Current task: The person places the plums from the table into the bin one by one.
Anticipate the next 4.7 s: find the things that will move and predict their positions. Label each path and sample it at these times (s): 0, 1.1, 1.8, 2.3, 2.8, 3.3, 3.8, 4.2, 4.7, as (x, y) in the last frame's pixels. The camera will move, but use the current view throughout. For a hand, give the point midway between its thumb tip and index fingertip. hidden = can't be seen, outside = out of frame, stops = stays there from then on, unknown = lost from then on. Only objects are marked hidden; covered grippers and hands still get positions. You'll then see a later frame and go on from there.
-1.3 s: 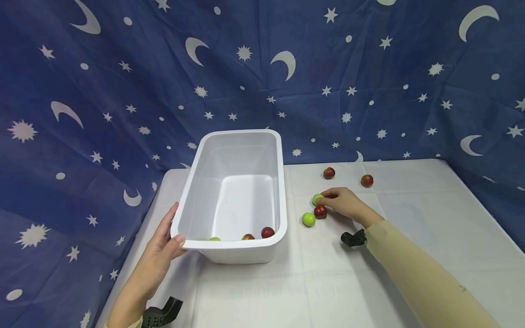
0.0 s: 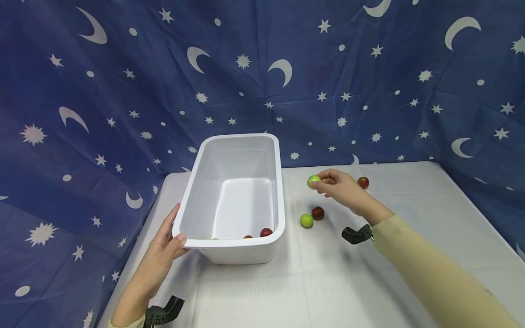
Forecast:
green plum: (313, 182) (288, 158) (239, 157) (233, 177) (233, 184) (232, 186) (236, 207) (240, 228) (240, 228)
right hand: (312, 182) (288, 158) (237, 158) (232, 179) (232, 185) (232, 184) (254, 158) (286, 160) (321, 167)

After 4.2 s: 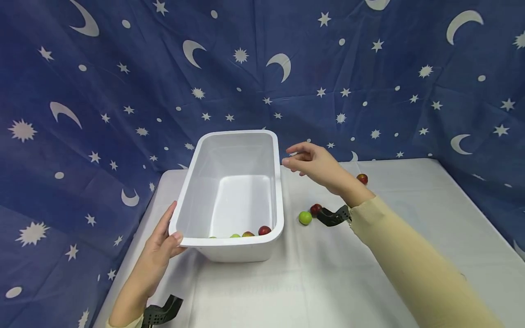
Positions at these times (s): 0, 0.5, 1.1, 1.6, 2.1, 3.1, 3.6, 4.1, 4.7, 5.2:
red plum: (362, 179) (362, 179) (362, 179) (362, 179) (360, 179) (361, 178) (362, 167) (334, 154) (287, 138) (249, 141)
right hand: (285, 157) (321, 164) (360, 164) (366, 173) (364, 178) (363, 178) (361, 166) (333, 153) (292, 138) (251, 144)

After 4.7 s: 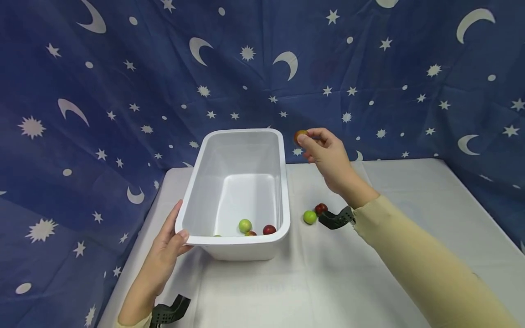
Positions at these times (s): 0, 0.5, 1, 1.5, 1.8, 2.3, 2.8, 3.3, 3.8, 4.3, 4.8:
red plum: (301, 138) (263, 142) (240, 162) (237, 176) (234, 179) (261, 199) stops
right hand: (299, 137) (258, 143) (238, 165) (233, 178) (232, 182) (237, 171) (270, 150) (307, 155) (325, 162) (333, 166) (331, 170)

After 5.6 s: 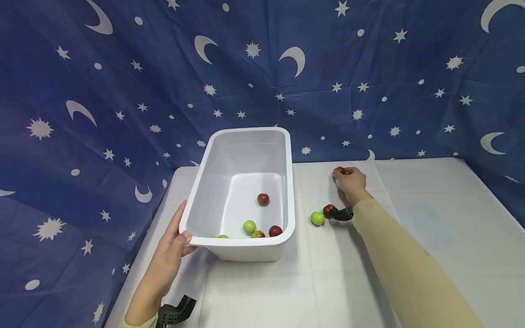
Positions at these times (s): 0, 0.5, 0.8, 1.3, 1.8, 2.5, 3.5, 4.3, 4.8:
red plum: (340, 172) (346, 173) (340, 168) (332, 163) (323, 156) (282, 159) (240, 166) (238, 184) (260, 188)
right hand: (341, 171) (346, 171) (339, 166) (331, 159) (320, 153) (283, 157) (244, 162) (244, 180) (242, 175)

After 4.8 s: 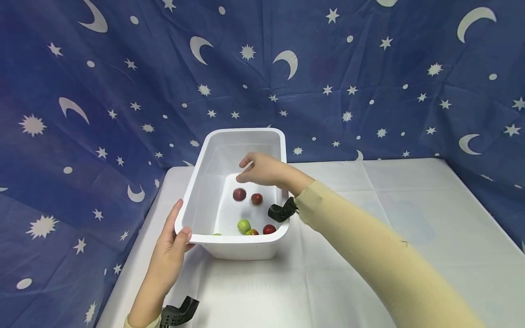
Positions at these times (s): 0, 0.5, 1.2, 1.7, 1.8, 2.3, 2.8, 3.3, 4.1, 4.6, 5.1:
dark red plum: (321, 209) (321, 209) (321, 209) (321, 209) (321, 209) (321, 209) (320, 209) (320, 210) (326, 199) (326, 184) (320, 180)
right hand: (238, 174) (257, 160) (301, 172) (317, 186) (319, 190) (320, 203) (319, 206) (319, 208) (324, 200) (325, 185) (318, 179)

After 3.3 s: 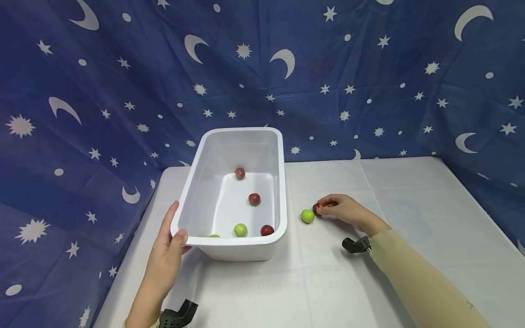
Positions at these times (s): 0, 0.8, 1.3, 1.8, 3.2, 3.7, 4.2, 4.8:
dark red plum: (317, 210) (323, 199) (323, 184) (318, 180) (298, 161) (283, 154) (248, 152) (236, 159)
right hand: (317, 208) (321, 199) (322, 185) (316, 179) (297, 161) (282, 154) (247, 152) (234, 161)

